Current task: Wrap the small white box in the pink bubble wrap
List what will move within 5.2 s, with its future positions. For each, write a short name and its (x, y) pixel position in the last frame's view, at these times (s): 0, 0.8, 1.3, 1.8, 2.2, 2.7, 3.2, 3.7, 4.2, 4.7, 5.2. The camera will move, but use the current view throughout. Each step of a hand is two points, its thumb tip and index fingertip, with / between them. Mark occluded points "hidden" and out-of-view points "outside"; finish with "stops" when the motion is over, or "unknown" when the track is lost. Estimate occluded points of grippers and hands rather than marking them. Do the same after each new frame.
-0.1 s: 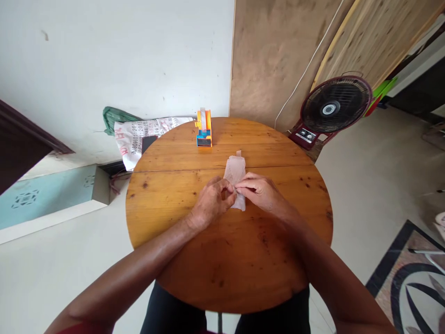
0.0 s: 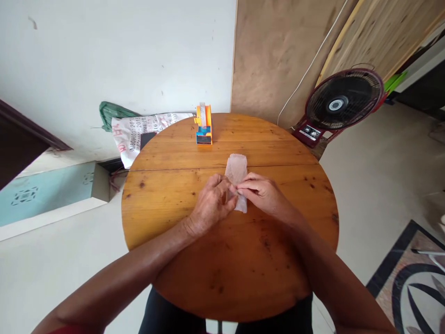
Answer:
small white box in pink bubble wrap: (236, 183) (235, 183) (235, 182) (235, 183) (236, 179) (236, 182) (237, 188) (237, 197) (232, 204) (233, 208) (236, 208)
left hand: (234, 195)/(235, 192) (234, 196)/(242, 188) (234, 196)/(241, 192) (235, 197)/(239, 198) (233, 197)/(239, 194) (232, 196)/(239, 194) (231, 195)/(229, 190) (229, 198)/(232, 182) (225, 206)/(231, 198) (221, 213)/(232, 202) (231, 212)/(233, 206)
right hand: (240, 189)/(234, 193) (251, 167)/(252, 164) (236, 167)/(241, 168) (235, 166)/(241, 169) (237, 163)/(239, 161) (239, 171)/(238, 164) (238, 181)/(244, 179) (238, 202)/(242, 201) (242, 211)/(239, 210) (252, 218)/(239, 213) (250, 216)/(240, 211)

